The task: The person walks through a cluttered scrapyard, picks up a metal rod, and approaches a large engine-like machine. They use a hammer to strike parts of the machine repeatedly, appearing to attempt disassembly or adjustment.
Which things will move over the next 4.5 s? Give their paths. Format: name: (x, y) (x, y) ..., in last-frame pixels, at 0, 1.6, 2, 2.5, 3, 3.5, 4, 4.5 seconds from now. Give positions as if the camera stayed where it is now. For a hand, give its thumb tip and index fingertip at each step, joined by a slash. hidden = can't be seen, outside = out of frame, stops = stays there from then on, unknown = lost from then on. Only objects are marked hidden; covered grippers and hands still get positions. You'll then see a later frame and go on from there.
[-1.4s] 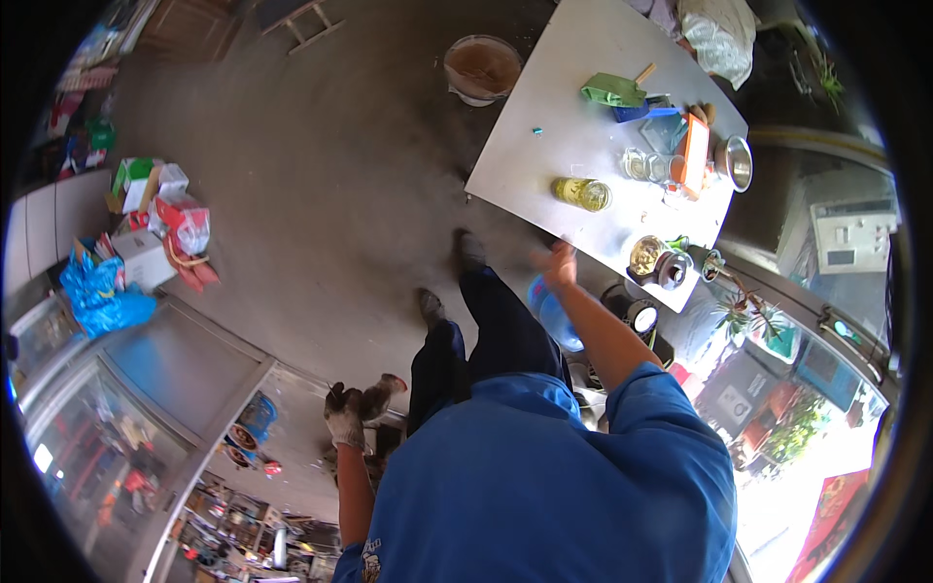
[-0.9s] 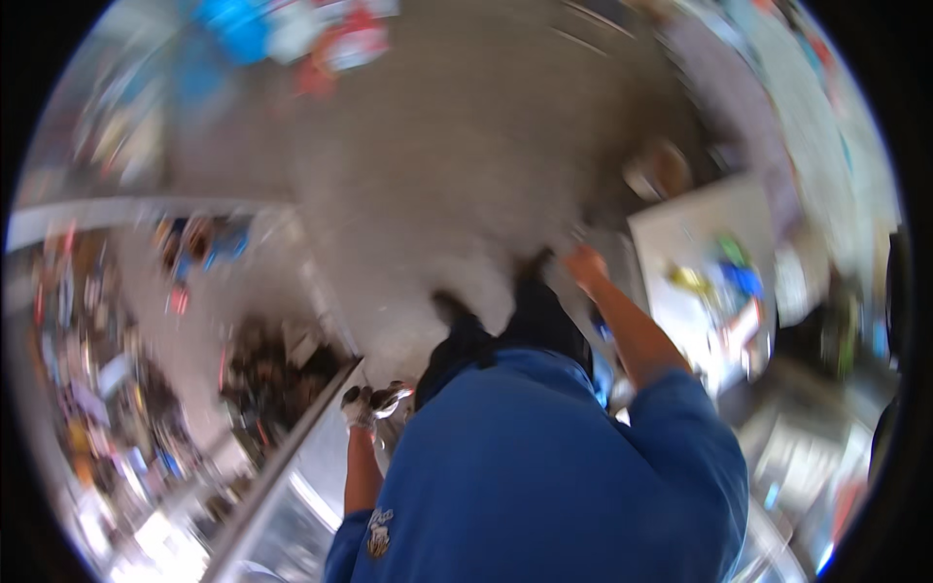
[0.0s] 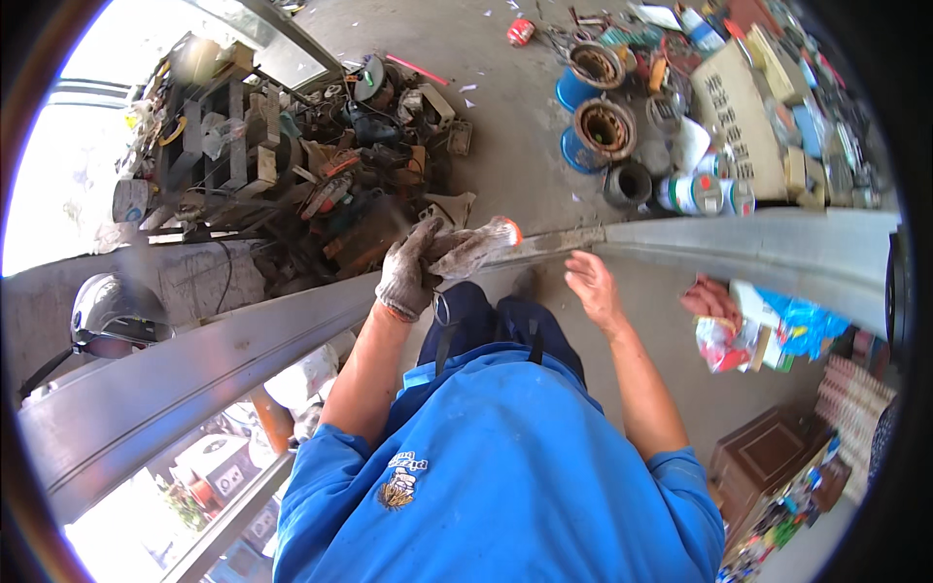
thin metal rod with looped end: (440, 305) hidden hidden hidden hidden hidden (172, 51) (161, 60)
left hand: (434, 230)/(446, 223) outside outside outside outside (197, 5)/(200, 6) (175, 43)/(177, 46) (158, 58)/(163, 59)
right hand: (568, 276)/(573, 255) outside outside outside outside (206, 19)/(208, 24) (187, 54)/(187, 61) (167, 79)/(172, 79)

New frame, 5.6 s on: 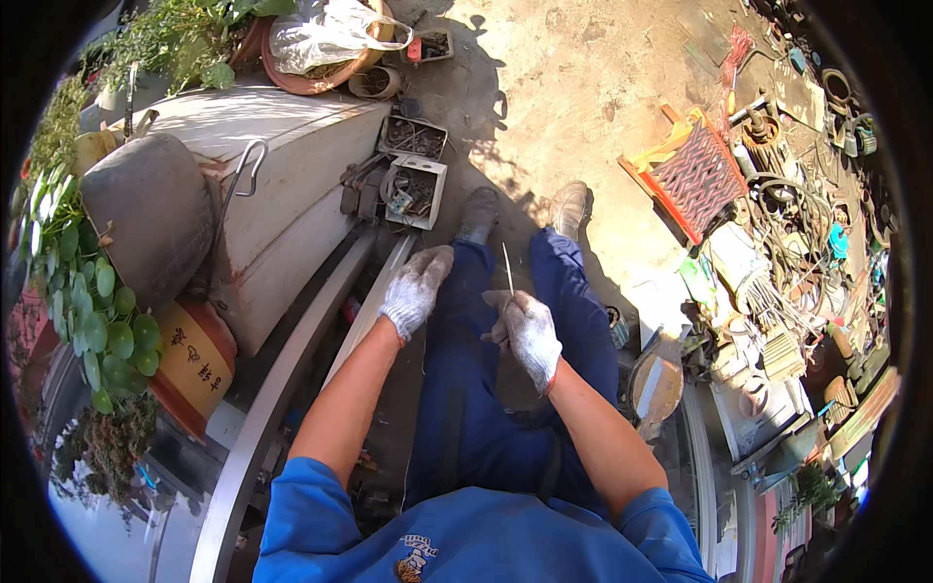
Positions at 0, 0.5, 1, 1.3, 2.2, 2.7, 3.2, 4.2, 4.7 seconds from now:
thin metal rod with looped end: (510, 284) (481, 260) (472, 255) (470, 257) (476, 255) (501, 235) (509, 232) (501, 236) (510, 235)
metal rod with bent ends: hidden hidden hidden hidden hidden hidden hidden (418, 141) (452, 167)
left hand: (442, 259)/(446, 252) (399, 154)/(397, 152) (410, 162)/(403, 148) (380, 143)/(386, 134) (382, 154)/(380, 155) (465, 238)/(462, 234) (393, 142)/(390, 145) (398, 154)/(394, 159) (450, 171)/(454, 182)
right hand: (506, 298)/(490, 302) (475, 265)/(461, 265) (465, 262)/(452, 262) (464, 263)/(450, 263) (468, 261)/(455, 260) (492, 236)/(478, 233) (493, 234)/(485, 238) (487, 238)/(477, 241) (493, 242)/(486, 237)

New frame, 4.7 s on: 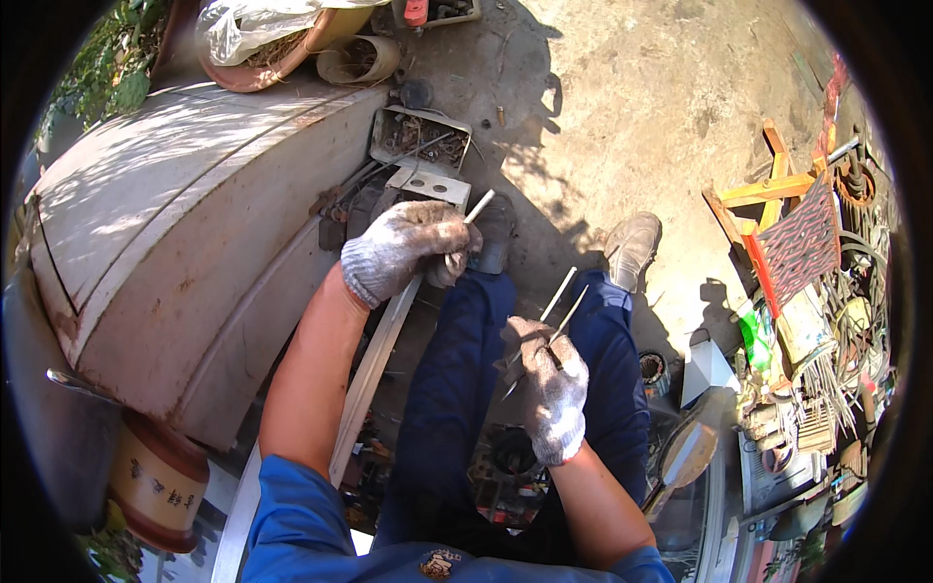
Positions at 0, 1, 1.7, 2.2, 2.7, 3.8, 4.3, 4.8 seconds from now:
thin metal rod with looped end: (555, 332) (560, 325) (571, 326) (572, 332) (574, 331) (545, 312) (569, 295) (597, 397)
pale metal rod: (550, 308) (541, 312) (553, 313) (551, 320) (554, 319) (554, 305) (572, 306) (614, 382)
metal rod with bent ends: (469, 219) (512, 355) (519, 348) (520, 353) (521, 350) (504, 345) (523, 345) hidden
white metal box of scrap parts: (433, 189) (420, 225) (530, 277) (526, 246) (551, 245) (390, 219) (437, 208) (437, 208)
left hand: (464, 231)/(472, 242) (448, 271)/(434, 256) (497, 301)/(498, 286) (504, 281)/(508, 279) (526, 277)/(523, 273) (396, 255)/(412, 253) (453, 247)/(464, 252) (603, 407)/(597, 380)
right hand: (529, 343)/(518, 330) (527, 341)/(518, 340) (528, 350)/(529, 333) (541, 340)/(535, 340) (542, 338)/(536, 341) (524, 332)/(515, 337) (554, 337)/(534, 325) (582, 422)/(578, 398)

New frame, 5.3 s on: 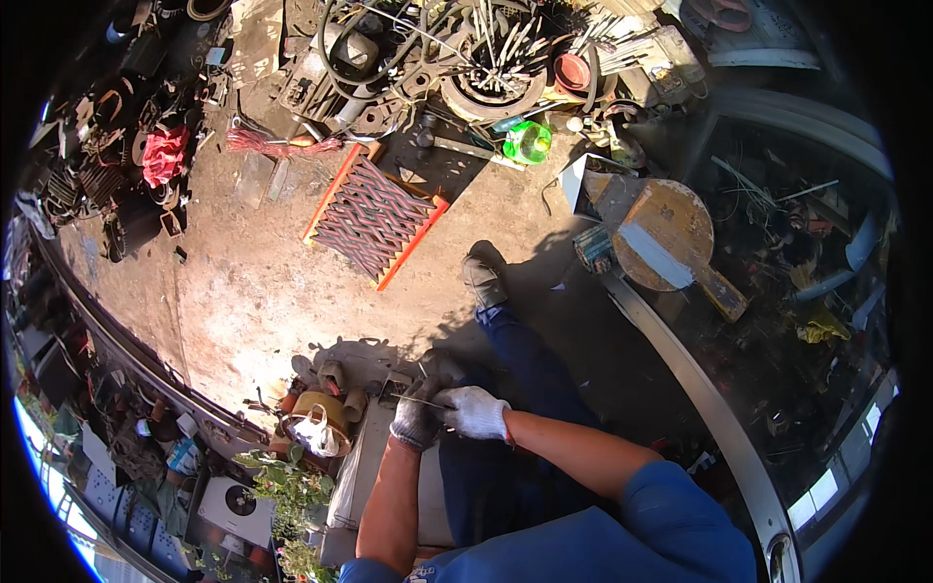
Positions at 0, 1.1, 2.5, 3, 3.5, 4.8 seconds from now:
thin metal rod with looped end: (433, 404) (413, 330) (510, 457) (557, 448) (601, 438) (678, 380)
metal rod with bent ends: hidden (410, 404) hidden (544, 502) hidden hidden
orange folding stool with woven seat: (375, 216) (350, 275) (387, 198) stops
left hand: (445, 397)/(447, 384) (423, 401)/(428, 393) (471, 387)/(464, 371) (567, 486)/(567, 476) (559, 492)/(552, 482) (363, 524)/(365, 508)
right hand: (440, 416)/(436, 413) (392, 313)/(396, 310) (487, 472)/(489, 469) (486, 492)/(480, 491) (580, 455)/(579, 454) (669, 395)/(665, 389)

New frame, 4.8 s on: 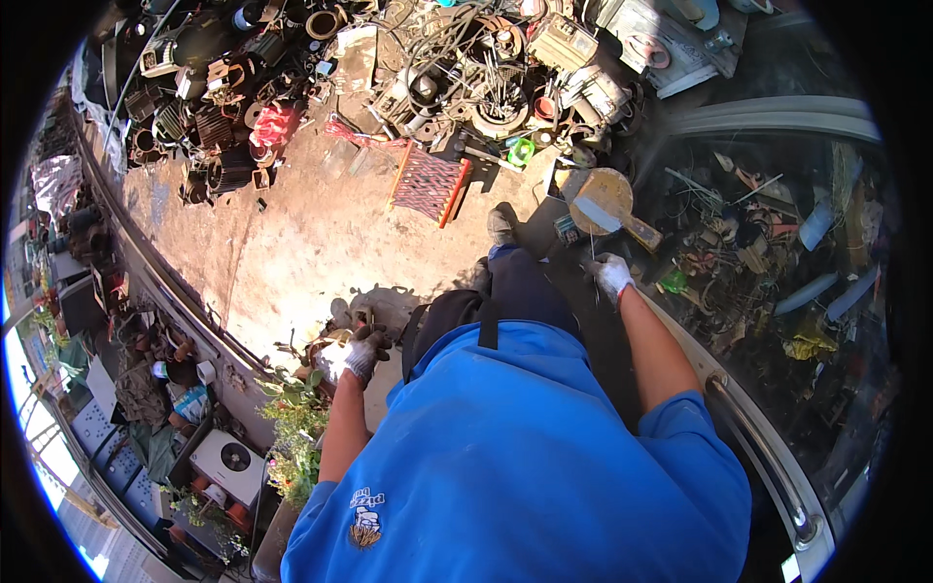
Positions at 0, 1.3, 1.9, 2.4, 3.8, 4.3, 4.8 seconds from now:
thin metal rod with looped end: (593, 257) hidden hidden hidden (64, 246) (55, 226) (58, 201)
metal rod with bent ends: hidden hidden hidden hidden hidden (80, 259) (63, 232)
left hand: (382, 332)/(386, 330) (267, 363)/(275, 363) (237, 357)/(243, 355) (206, 386)/(208, 384) (121, 295)/(122, 294) (79, 258)/(81, 257) (84, 241)/(86, 242)
right hand: (587, 263)/(588, 267) (319, 190)/(327, 181) (173, 222)/(179, 213) (145, 228)/(149, 225) (62, 246)/(66, 246) (55, 229)/(57, 228) (57, 204)/(59, 203)

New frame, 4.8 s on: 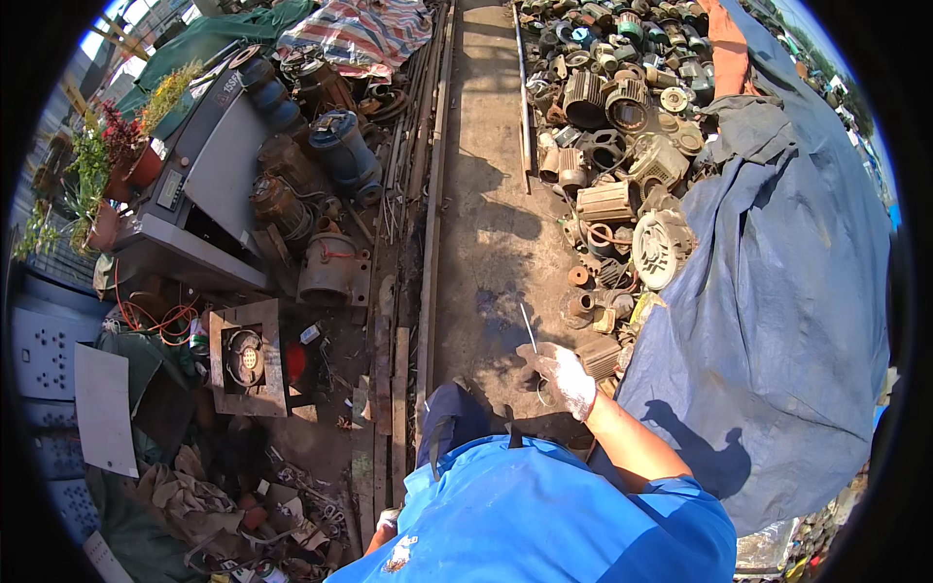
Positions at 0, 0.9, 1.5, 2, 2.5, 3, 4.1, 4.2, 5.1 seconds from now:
thin metal rod with looped end: (535, 348) (571, 130) (574, 81) hidden hidden hidden hidden outside outside
metal rod with bent ends: (379, 361) (432, 26) outside hidden hidden hidden hidden hidden hidden
left hand: (414, 501)/(414, 503) (418, 18)/(426, 20) outside (442, 21)/(442, 25) (446, 15)/(446, 17) outside outside outside outside
right hand: (532, 359)/(524, 351) (566, 147)/(564, 152) (571, 85)/(572, 87) (537, 24)/(537, 27) (533, 5)/(534, 7) outside outside outside outside

